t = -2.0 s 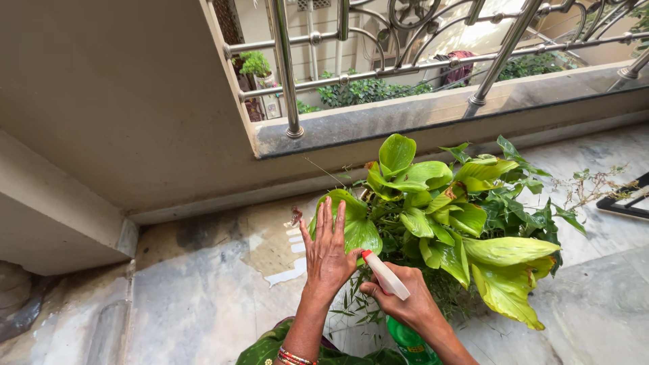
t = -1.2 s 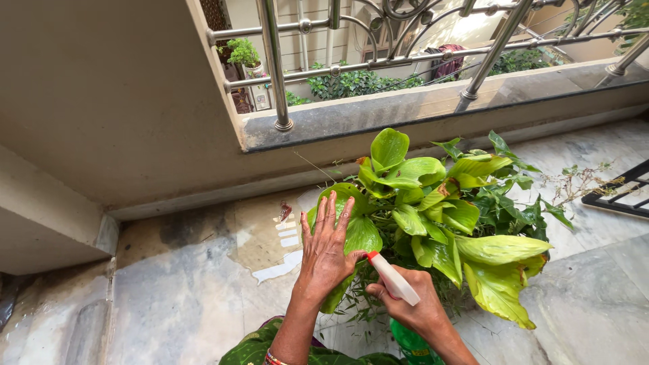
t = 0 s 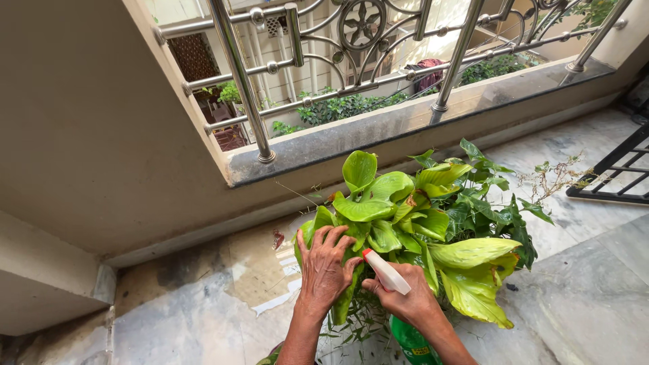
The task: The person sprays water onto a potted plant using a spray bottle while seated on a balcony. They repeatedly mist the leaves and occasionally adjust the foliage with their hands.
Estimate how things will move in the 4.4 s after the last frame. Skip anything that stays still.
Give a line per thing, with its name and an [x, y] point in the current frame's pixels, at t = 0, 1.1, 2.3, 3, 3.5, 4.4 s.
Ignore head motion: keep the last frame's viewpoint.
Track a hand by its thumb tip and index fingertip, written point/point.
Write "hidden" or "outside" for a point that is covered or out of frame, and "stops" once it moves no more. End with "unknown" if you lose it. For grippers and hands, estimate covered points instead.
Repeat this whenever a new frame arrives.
green spray bottle with white and red trigger head: [404, 316] [432, 307] [420, 309] [429, 299] [435, 295] [411, 308]
left hand: [359, 262]/[353, 243] [368, 262]/[365, 247] [384, 302]/[376, 271] [373, 290]/[381, 264] [370, 204]/[364, 180] [390, 232]/[377, 200]
right hand: [364, 285]/[377, 276] [397, 275]/[408, 274] [391, 275]/[401, 277] [401, 263]/[411, 264] [402, 257]/[410, 256] [374, 270]/[388, 273]

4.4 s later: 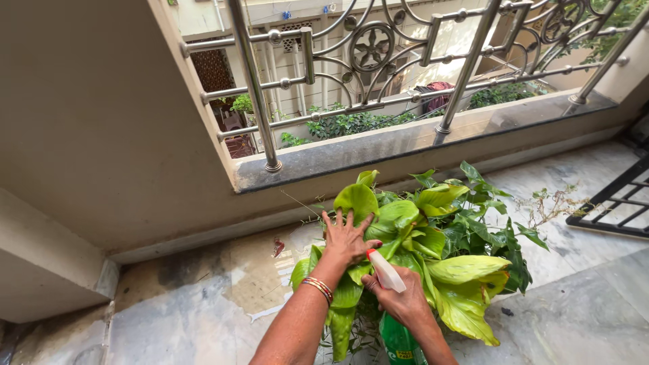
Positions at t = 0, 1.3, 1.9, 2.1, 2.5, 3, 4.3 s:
green spray bottle with white and red trigger head: [396, 316] [402, 303] [425, 287] [426, 285] [425, 291] [414, 289] [413, 288]
left hand: [382, 243]/[372, 212] [374, 240]/[360, 215] [339, 180]/[335, 180] [372, 199]/[369, 197] [381, 202]/[362, 162] [387, 230]/[382, 192] [383, 233]/[387, 204]
right hand: [363, 278]/[376, 282] [375, 269]/[386, 272] [399, 269]/[407, 258] [403, 269]/[411, 246] [399, 273]/[407, 269] [389, 269]/[398, 271] [390, 260]/[401, 266]

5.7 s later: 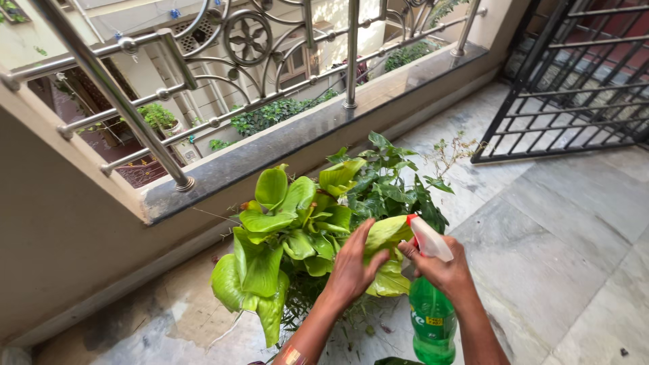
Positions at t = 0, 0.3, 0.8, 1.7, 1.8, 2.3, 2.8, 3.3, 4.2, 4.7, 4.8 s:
green spray bottle with white and red trigger head: [430, 290] [453, 293] [420, 304] [430, 278] [429, 280] [405, 327] [381, 342] [367, 325] [357, 297] [343, 296] [341, 294]
left hand: [386, 254]/[371, 220] [403, 219]/[393, 221] [350, 274]/[351, 282] [356, 320]/[365, 307] [364, 317]/[374, 303] [340, 263]/[334, 243] [294, 238]/[291, 207] [301, 241]/[301, 211] [330, 280]/[318, 222] [364, 306]/[341, 243] [363, 305]/[338, 238]
right hand: [401, 247]/[410, 246] [418, 250]/[431, 255] [381, 263]/[395, 266] [406, 239]/[414, 239] [412, 238]/[421, 240] [376, 298]/[382, 293] [339, 306]/[354, 313] [332, 296]/[344, 297] [342, 268]/[347, 266] [336, 255]/[343, 236] [331, 263]/[340, 240]

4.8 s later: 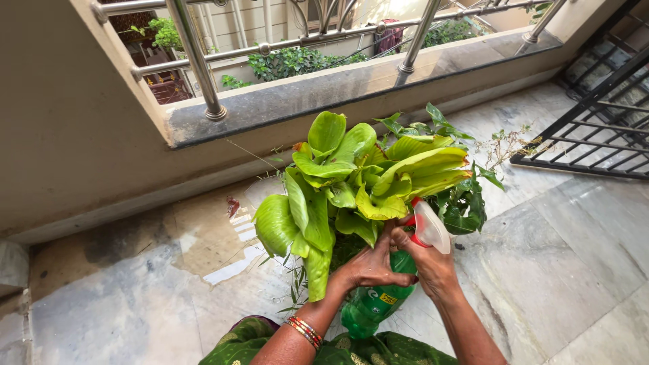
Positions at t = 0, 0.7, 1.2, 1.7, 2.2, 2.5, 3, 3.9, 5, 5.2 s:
green spray bottle with white and red trigger head: [398, 268] [412, 274] [412, 305] [411, 307] [418, 297] [424, 292] [427, 287] [428, 306] [423, 311] [429, 318]
left hand: [414, 283]/[396, 208] [403, 270]/[392, 200] [362, 210]/[359, 167] [361, 215]/[360, 173] [364, 216]/[363, 180] [364, 216]/[363, 180] [352, 216]/[359, 179] [358, 215]/[360, 180] [377, 250]/[374, 243] [355, 266]/[360, 249]
right hand: [397, 233]/[404, 211] [410, 239]/[413, 230] [390, 259]/[390, 261] [378, 257]/[385, 267] [391, 246]/[400, 255] [400, 240]/[408, 249] [401, 234]/[410, 246] [386, 266]/[401, 270] [380, 281]/[390, 270] [399, 295]/[404, 289]

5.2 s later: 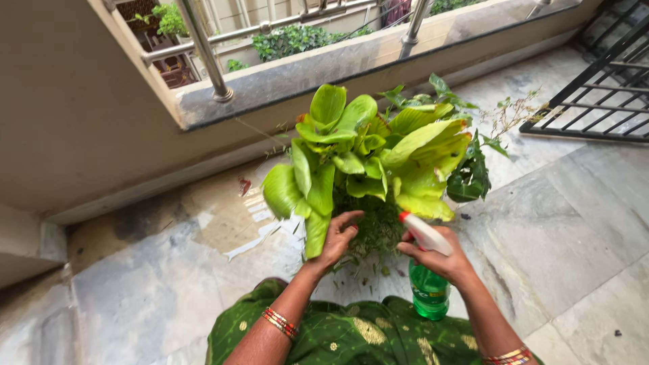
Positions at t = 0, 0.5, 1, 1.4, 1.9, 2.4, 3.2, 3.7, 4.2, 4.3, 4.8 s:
green spray bottle with white and red trigger head: [428, 268] [413, 293] [407, 278] [412, 279] [411, 271] [405, 268] [397, 267] [385, 257] [398, 253] stops
left hand: [358, 225]/[363, 211] [368, 237]/[351, 215] [366, 226]/[354, 212] [368, 232]/[359, 222] [370, 227]/[351, 205] [368, 234]/[361, 206] [350, 223]/[345, 207] [351, 200]/[348, 193] [361, 197]/[354, 188] [363, 201]/[353, 190] [372, 203]/[365, 210]
right hand: [400, 248]/[405, 243] [378, 265]/[389, 264] [369, 253]/[383, 246] [373, 248]/[387, 242] [376, 242]/[388, 235] [366, 238]/[374, 230] [360, 238]/[373, 235] [366, 237]/[373, 238] [378, 222]/[384, 222] [377, 222]/[384, 223] [375, 226]/[382, 229]

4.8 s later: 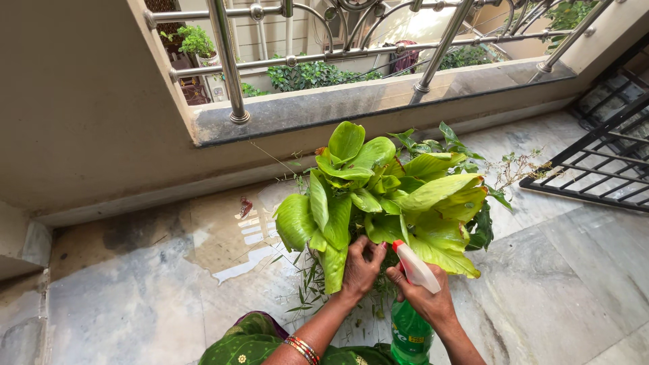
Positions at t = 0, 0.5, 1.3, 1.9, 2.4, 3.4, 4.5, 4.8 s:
green spray bottle with white and red trigger head: [412, 306] [410, 298] [403, 291] [418, 286] [465, 300] [485, 322] [476, 307] [468, 302]
left hand: [384, 247]/[375, 252] [375, 232]/[374, 198] [378, 249]/[373, 224] [383, 246]/[379, 220] [420, 266]/[430, 242] [441, 276]/[446, 258] [424, 254]/[419, 246] [425, 265]/[431, 222]
right hand: [387, 272]/[394, 275] [387, 266]/[391, 264] [380, 256]/[384, 260] [404, 247]/[407, 249] [453, 256]/[456, 261] [455, 276]/[467, 289] [450, 254]/[454, 252] [441, 257]/[450, 259]

